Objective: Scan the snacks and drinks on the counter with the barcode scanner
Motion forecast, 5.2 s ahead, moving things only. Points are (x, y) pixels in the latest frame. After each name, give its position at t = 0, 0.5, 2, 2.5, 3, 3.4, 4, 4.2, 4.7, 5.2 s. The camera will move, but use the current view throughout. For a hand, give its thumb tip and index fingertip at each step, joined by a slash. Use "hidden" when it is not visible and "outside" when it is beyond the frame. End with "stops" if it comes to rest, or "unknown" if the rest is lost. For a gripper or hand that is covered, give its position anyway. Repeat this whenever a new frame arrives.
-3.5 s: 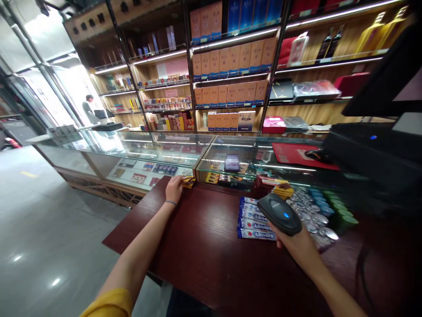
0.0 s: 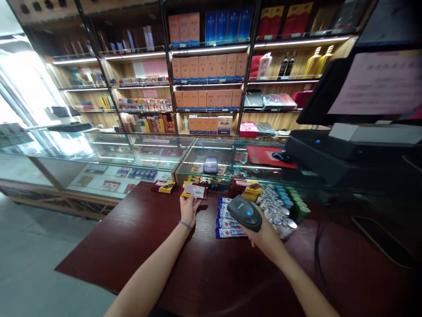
black barcode scanner: (245, 213) (234, 222) (249, 212) (251, 211) (250, 211) (258, 208) (303, 197) (307, 197) (307, 198) (283, 201)
red and yellow snack packet: (194, 190) (194, 191) (158, 177) (165, 184) stops
red and yellow snack packet: (247, 183) (247, 183) (247, 183) (247, 183) (247, 183) (247, 183) (247, 183) (247, 183) (248, 185) (200, 190)
left hand: (194, 193)/(189, 193) (193, 192)/(188, 193) (154, 181)/(156, 180) (163, 188)/(166, 189) (166, 191)/(169, 188) (167, 190)/(169, 185) (246, 189)/(249, 180) (256, 192)/(258, 183) (250, 193)/(259, 188) (199, 191)/(194, 189)
right hand: (240, 223)/(243, 211) (236, 236)/(231, 217) (242, 221)/(247, 209) (244, 219)/(249, 211) (244, 218)/(247, 211) (249, 215)/(255, 207) (288, 201)/(292, 202) (291, 201)/(296, 201) (291, 201)/(297, 203) (269, 207)/(274, 206)

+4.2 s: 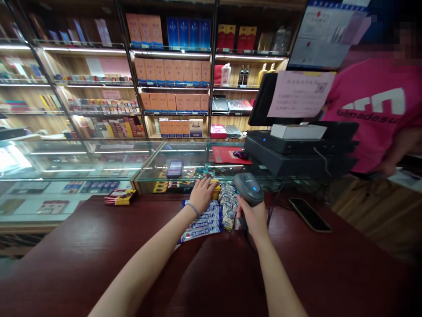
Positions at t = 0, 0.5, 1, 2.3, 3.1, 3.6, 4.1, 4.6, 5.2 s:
black barcode scanner: (249, 189) (249, 190) (232, 196) (197, 217) (212, 207) (214, 206) (213, 205) (226, 199) (252, 190)
red and yellow snack packet: (212, 183) (210, 184) (164, 196) (158, 198) (123, 188) (120, 194) stops
left hand: (214, 190)/(214, 182) (208, 192)/(216, 186) (159, 198)/(155, 196) (155, 201)/(149, 202) (121, 191)/(120, 187) (122, 202)/(123, 199) (125, 201)/(129, 195) (132, 200)/(134, 188) (207, 192)/(212, 183)
right hand: (237, 195)/(242, 194) (237, 195)/(243, 196) (220, 203)/(226, 201) (193, 228)/(197, 214) (204, 216)/(211, 205) (205, 216)/(211, 207) (204, 214)/(213, 209) (215, 208)/(222, 205) (238, 195)/(243, 204)

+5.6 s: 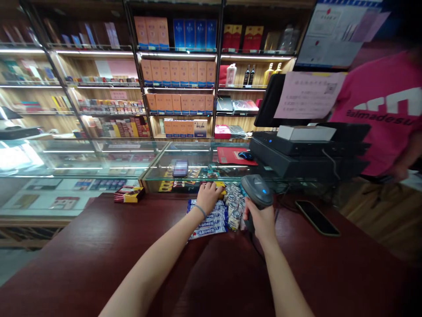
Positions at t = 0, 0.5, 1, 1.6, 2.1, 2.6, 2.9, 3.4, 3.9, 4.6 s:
black barcode scanner: (258, 192) (245, 196) (208, 211) (202, 220) (208, 213) (211, 212) (212, 210) (214, 210) (224, 204) (256, 192)
red and yellow snack packet: (217, 187) (186, 190) (164, 193) (164, 194) (150, 188) (127, 188) stops
left hand: (219, 192)/(220, 190) (185, 195)/(184, 188) (163, 197)/(159, 198) (163, 197)/(158, 199) (149, 190)/(146, 191) (126, 189)/(131, 186) (126, 194)/(131, 192) (129, 196)/(137, 191) (135, 196)/(137, 188) (212, 192)/(219, 184)
right hand: (244, 197)/(248, 204) (231, 201)/(238, 203) (203, 222)/(210, 207) (201, 233)/(201, 217) (205, 225)/(207, 212) (206, 220)/(209, 208) (206, 219)/(211, 209) (208, 219)/(213, 211) (214, 213)/(220, 203) (244, 197)/(247, 204)

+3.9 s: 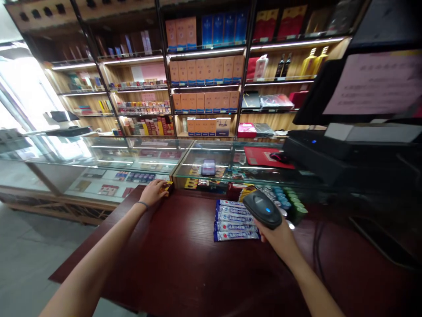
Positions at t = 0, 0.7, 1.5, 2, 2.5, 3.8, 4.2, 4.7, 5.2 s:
black barcode scanner: (262, 210) (305, 200) (303, 201) (271, 206) (232, 224) (250, 215) (250, 214) (251, 215) (257, 212)
red and yellow snack packet: (242, 187) (242, 187) (239, 188) (197, 190) (194, 192) (164, 178) (162, 183) stops
left hand: (167, 191)/(168, 183) (243, 194)/(252, 187) (240, 197)/(246, 192) (196, 195)/(191, 193) (192, 196)/(189, 197) (160, 181)/(162, 178) (156, 189)/(161, 187) (161, 190)/(165, 186) (163, 192)/(166, 185)
right hand: (252, 218)/(257, 208) (289, 205)/(291, 213) (287, 206)/(291, 212) (258, 214)/(265, 210) (234, 239)/(231, 218) (244, 224)/(246, 210) (244, 223)/(247, 215) (243, 224)/(246, 212) (248, 220)/(253, 215)

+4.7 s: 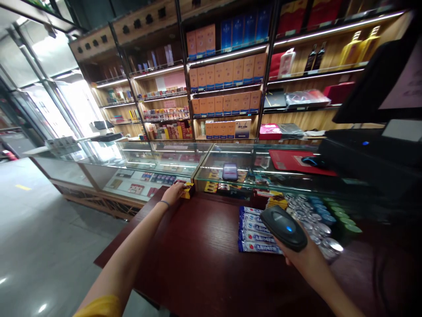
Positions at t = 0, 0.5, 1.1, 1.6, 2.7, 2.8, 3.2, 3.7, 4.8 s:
black barcode scanner: (284, 228) (291, 225) (359, 219) (368, 220) (282, 228) (266, 233) (259, 240) (266, 236) (279, 231)
red and yellow snack packet: (270, 195) (270, 195) (270, 195) (274, 195) (206, 197) (206, 198) (206, 198) (206, 197) (184, 184)
left hand: (183, 192)/(187, 189) (185, 194)/(188, 188) (244, 193)/(250, 183) (275, 206)/(283, 199) (206, 200)/(202, 199) (206, 200)/(202, 199) (206, 200)/(202, 200) (204, 199)/(202, 200) (182, 189)/(186, 189)
right hand: (275, 236)/(277, 223) (281, 234)/(286, 227) (331, 222)/(337, 237) (341, 222)/(344, 232) (273, 237)/(279, 226) (264, 247)/(266, 227) (261, 255)/(255, 235) (263, 248)/(263, 234) (272, 240)/(273, 227)

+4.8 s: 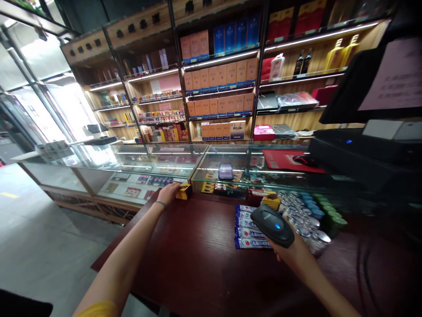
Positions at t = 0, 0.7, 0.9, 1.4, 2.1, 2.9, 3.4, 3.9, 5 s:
black barcode scanner: (272, 226) (284, 218) (304, 214) (353, 212) (362, 213) (302, 215) (261, 232) (267, 226) (280, 223)
red and yellow snack packet: (265, 195) (265, 195) (265, 195) (265, 195) (268, 195) (219, 196) (216, 198) (216, 198) (179, 185)
left hand: (179, 191)/(183, 190) (186, 192)/(184, 187) (194, 186)/(193, 180) (249, 195)/(252, 187) (267, 204)/(273, 203) (217, 200)/(214, 198) (214, 202)/(213, 199) (215, 201)/(213, 202) (175, 190)/(179, 188)
right hand: (266, 235)/(267, 223) (274, 229)/(280, 217) (288, 222)/(297, 221) (329, 216)/(337, 223) (337, 216)/(342, 226) (288, 224)/(295, 219) (263, 247)/(257, 228) (264, 239)/(264, 223) (272, 235)/(278, 224)

